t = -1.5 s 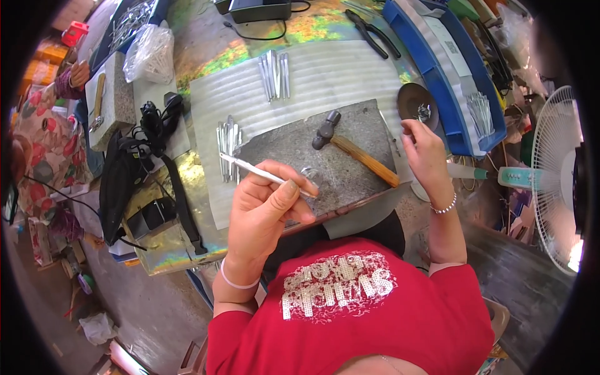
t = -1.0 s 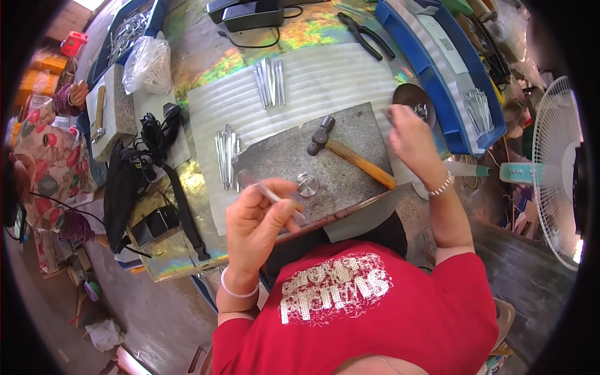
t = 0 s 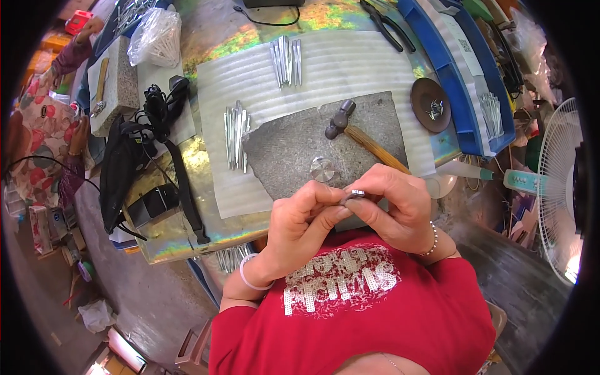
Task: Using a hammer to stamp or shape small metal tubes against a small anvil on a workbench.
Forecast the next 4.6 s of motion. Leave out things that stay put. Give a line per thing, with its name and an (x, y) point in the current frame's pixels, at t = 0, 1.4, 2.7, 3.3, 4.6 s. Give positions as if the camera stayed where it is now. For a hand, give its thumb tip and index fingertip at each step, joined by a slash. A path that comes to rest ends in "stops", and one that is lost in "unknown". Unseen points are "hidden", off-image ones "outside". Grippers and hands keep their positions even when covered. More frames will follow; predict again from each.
slender silver metal piece: (354, 194) (345, 202) (350, 214) (330, 229) (265, 191)
pointed silver metal piece with screw: (362, 194) (353, 202) (404, 124) stops
left hand: (341, 210)/(340, 199) (352, 194)/(345, 191) (245, 271)/(247, 270) (233, 268)/(231, 267) (286, 189)/(288, 181)
right hand: (352, 204)/(353, 190) (352, 157)/(359, 169) (350, 206)/(342, 203) (328, 221)/(323, 217) (377, 157)/(370, 128)

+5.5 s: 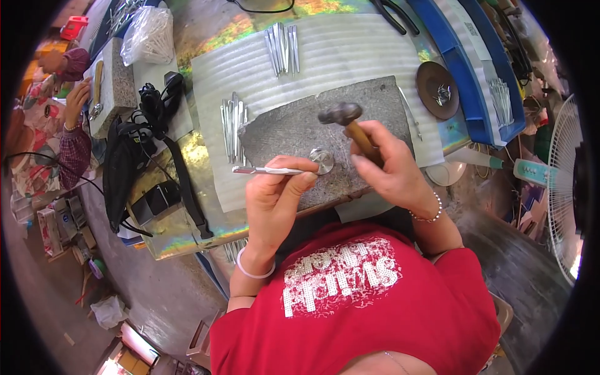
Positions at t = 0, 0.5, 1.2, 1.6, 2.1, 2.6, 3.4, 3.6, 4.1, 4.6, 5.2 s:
ball-peen hammer with wooden handle: (359, 138) (367, 144) (370, 144) (347, 175) (380, 201) (389, 203) (365, 130) stops
slender silver metal piece: (274, 171) (280, 168) (313, 190) (333, 186) (333, 175) (333, 177) (297, 177) (317, 187) (334, 216) (333, 219) (336, 212)
left hand: (308, 174)/(309, 165) (311, 170)/(311, 164) (316, 175)/(320, 166) (318, 181)/(326, 169) (329, 176)/(325, 171) (321, 175)/(324, 171) (299, 176)/(308, 171) (306, 185)/(316, 176) (336, 226)/(333, 212) (338, 229)/(335, 225) (340, 224)/(343, 216)
right hand: (354, 161)/(352, 134) (362, 168)/(356, 150) (358, 176)/(351, 150) (356, 215)/(351, 166) (406, 232)/(390, 192) (419, 232)/(405, 191) (330, 197)/(327, 169) (336, 186)/(339, 175) (338, 194)/(335, 187) (329, 198)/(326, 195) (330, 191)/(327, 193)

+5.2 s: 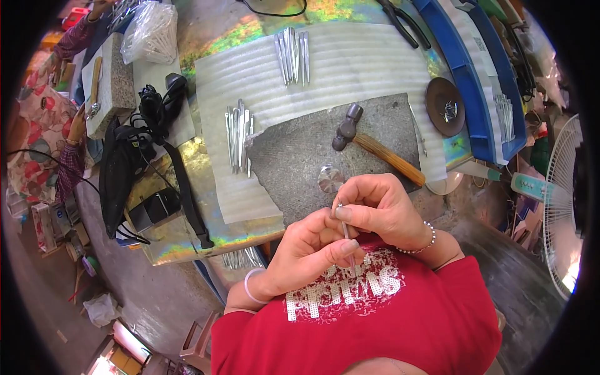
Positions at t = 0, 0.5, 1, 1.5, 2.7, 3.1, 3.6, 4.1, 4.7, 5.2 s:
slender silver metal piece: (346, 232) (344, 230) (342, 230) (320, 213) (333, 215) (346, 208) (359, 200) (362, 205) (362, 208) (351, 225)
pointed silver metal piece with screw: (418, 131) (418, 131) (418, 131) (418, 131) (412, 128) (439, 182) (377, 215) (371, 206) (369, 209) (352, 230)
left hand: (349, 243)/(351, 234) (347, 238)/(350, 229) (347, 239)/(346, 228) (296, 223)/(296, 213) (332, 217)/(337, 201) (345, 213)/(351, 195) (354, 216)/(354, 203) (348, 220)/(346, 210) (351, 227)/(347, 217) (363, 213)/(349, 209)
right hand: (342, 213)/(338, 213) (338, 211)/(333, 209) (335, 213)/(331, 208) (405, 162)/(400, 154) (416, 135)/(419, 125) (437, 173)/(432, 166) (378, 209)/(374, 205) (358, 219)/(361, 203) (360, 218)/(364, 207) (357, 178)/(368, 188)

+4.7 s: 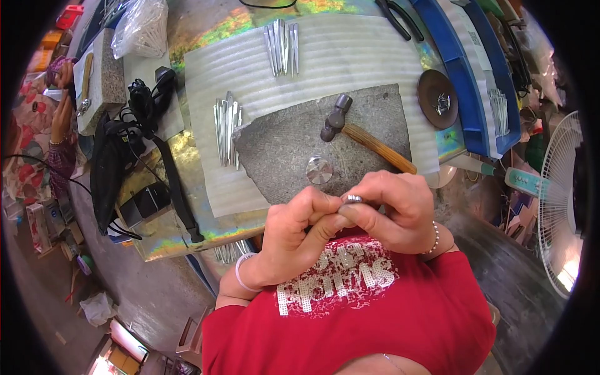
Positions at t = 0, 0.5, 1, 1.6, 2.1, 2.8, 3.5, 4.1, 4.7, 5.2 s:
ball-peen hammer with wooden handle: (366, 140) (366, 140) (366, 140) (366, 140) (366, 140) (366, 140) (374, 151) (369, 164) (346, 231) (391, 203)
slender silver metal piece: (351, 199) (339, 216) (337, 225) (331, 227) (310, 192) (260, 183) (282, 163) (280, 167) (310, 179) (334, 189)
pointed silver metal piece with screw: (357, 199) (344, 216) (342, 225) (338, 225) (415, 144) (386, 55) (391, 61) stops
left hand: (340, 218)/(336, 208) (352, 204)/(338, 200) (356, 207)/(341, 212) (344, 211)/(333, 214) (321, 211)/(307, 188) (288, 192)/(282, 187) (309, 175)/(305, 163) (305, 172)/(302, 164) (327, 209)/(322, 178) (318, 188)/(327, 178)
right hand: (349, 209)/(352, 197) (345, 168)/(356, 178) (348, 174)/(357, 185) (336, 176)/(345, 185) (428, 91)/(421, 103) (391, 71)/(395, 60) (379, 168)/(378, 143) (374, 181)/(371, 158) (338, 232)/(337, 212) (400, 234)/(393, 198)

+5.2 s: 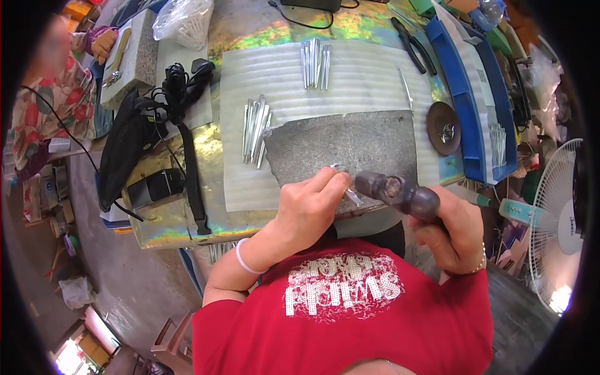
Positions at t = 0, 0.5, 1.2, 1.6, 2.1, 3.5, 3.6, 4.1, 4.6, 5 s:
ball-peen hammer with wooden handle: (408, 200) (419, 223) (399, 241) (407, 167) (391, 157) stops
slender silver metal piece: (351, 195) (352, 196) (346, 193) (298, 172) (332, 184) (347, 220) (347, 219) (306, 167) (300, 51) hidden
left hand: (336, 193)/(346, 183) (335, 190)/(346, 182) (332, 192)/(345, 183) (331, 187)/(337, 185) (335, 183)/(344, 179) (347, 232)/(344, 219) (347, 230)/(345, 218) (283, 149)/(297, 139) (308, 55)/(297, 45) (233, 118)/(233, 102)
right hand: (411, 232)/(410, 195) (417, 243)/(422, 203) (437, 262)/(438, 234) (413, 192)/(416, 158) (362, 209)/(366, 183) (344, 200)/(344, 198) (345, 197)/(344, 196) (352, 208)/(351, 191) (359, 206)/(365, 199) (359, 204)/(367, 199)

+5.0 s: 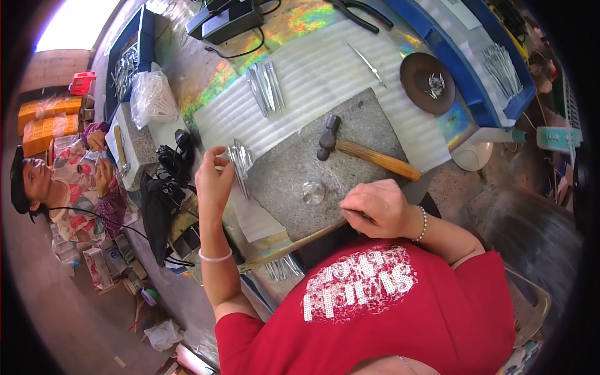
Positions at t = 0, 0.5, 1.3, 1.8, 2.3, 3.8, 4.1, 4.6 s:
ball-peen hammer with wooden handle: (364, 154) (352, 150) (334, 127) (305, 140) (396, 126) (445, 76) (432, 129) (355, 192)
slender silver metal piece: hidden hidden (270, 191) (260, 204) (252, 216) (266, 223) (270, 219) (286, 217)
left hand: (228, 164)/(223, 150) (217, 171)/(212, 152) (275, 195)/(256, 180) (264, 202)/(252, 188) (265, 209)/(253, 201) (284, 222)/(270, 209) (292, 231)/(292, 216) (292, 228)/(300, 216)
right hand: (346, 212)/(348, 206) (360, 189)/(360, 174) (338, 152)/(347, 130) (308, 177)/(305, 174) (394, 155)/(384, 137) (442, 89)/(445, 89) (415, 157)/(421, 153) (331, 226)/(328, 218)

